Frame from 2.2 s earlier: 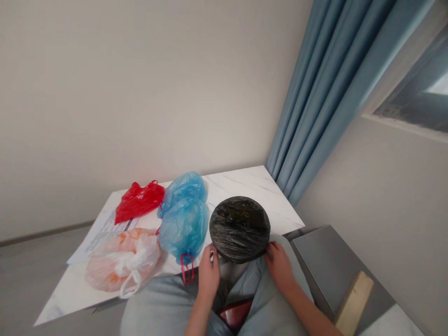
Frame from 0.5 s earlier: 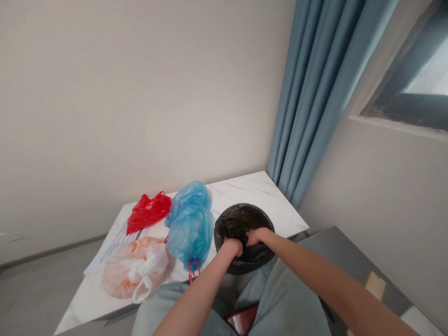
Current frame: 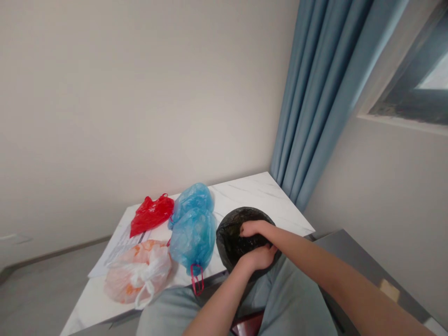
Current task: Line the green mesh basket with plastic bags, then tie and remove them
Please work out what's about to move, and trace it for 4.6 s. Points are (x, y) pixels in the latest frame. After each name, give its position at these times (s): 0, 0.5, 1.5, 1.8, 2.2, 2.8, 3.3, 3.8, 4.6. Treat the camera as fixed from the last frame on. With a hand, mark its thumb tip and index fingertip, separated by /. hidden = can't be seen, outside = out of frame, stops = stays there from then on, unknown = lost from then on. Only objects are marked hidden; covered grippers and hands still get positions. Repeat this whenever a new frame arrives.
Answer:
black plastic bag: (243, 239) (250, 240) (246, 226) stops
left hand: (278, 247)/(274, 247) (261, 278)/(266, 254) (224, 221)/(220, 217) (227, 211)/(219, 207) (227, 210)/(223, 211) (227, 211)/(224, 212) (227, 212)/(225, 212) stops

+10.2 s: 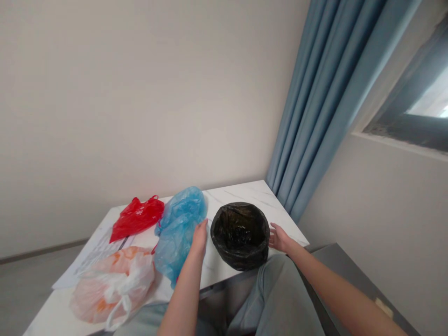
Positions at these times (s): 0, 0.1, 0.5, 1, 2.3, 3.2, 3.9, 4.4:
right hand: (269, 224)/(265, 229) (268, 231)/(264, 237) (271, 233)/(265, 240) (273, 230)/(272, 226) (250, 215)/(250, 215) (253, 220)/(253, 218) (247, 201)/(247, 195) (265, 219)/(268, 222)

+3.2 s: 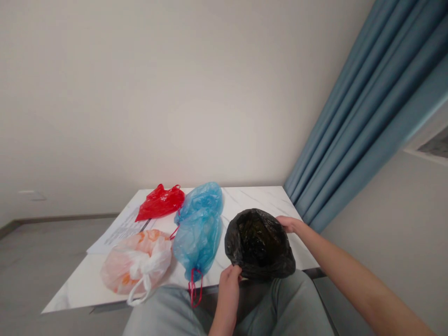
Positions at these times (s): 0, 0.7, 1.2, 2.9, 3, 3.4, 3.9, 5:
black plastic bag: (259, 244) (260, 239) (260, 236) (260, 249) (258, 248) (261, 246) (263, 250) (268, 250)
left hand: (241, 265)/(239, 277) (238, 254)/(237, 252) (232, 230)/(231, 226) (212, 243)/(210, 244) unknown
right hand: (271, 226)/(272, 224) (272, 206)/(271, 200) (289, 228)/(290, 231) (322, 246)/(324, 251) (328, 249)/(325, 252) (331, 253)/(327, 249) (330, 249)/(331, 244) (295, 249)/(283, 245)

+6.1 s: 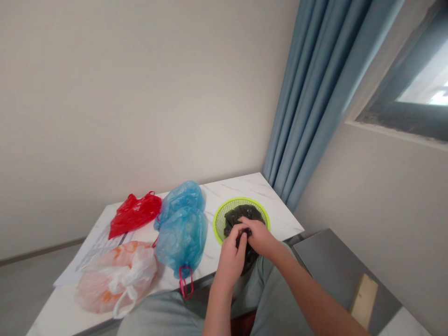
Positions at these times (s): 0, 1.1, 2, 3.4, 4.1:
black plastic bag: (244, 222) (244, 228) (236, 234) (235, 225) (189, 227)
left hand: (244, 234)/(249, 227) (243, 237)/(243, 232) (237, 239)/(236, 243) (197, 236)/(197, 234) (131, 213)/(130, 208)
right hand: (245, 228)/(236, 227) (242, 226)/(242, 224) (244, 245)/(240, 243) (275, 220)/(272, 225) (260, 255)/(252, 262)

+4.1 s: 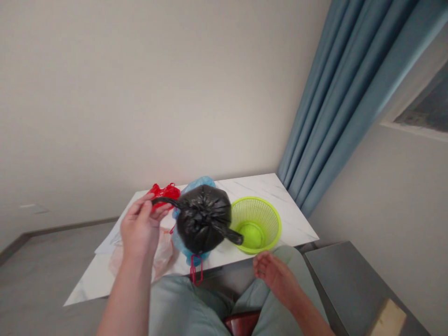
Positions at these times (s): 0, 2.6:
black plastic bag: (204, 218) (120, 242)
blue plastic bag with red drawstring: (188, 248) (241, 335)
left hand: (156, 200)/(156, 196) (223, 328)/(230, 306)
right hand: (270, 256)/(261, 261) outside

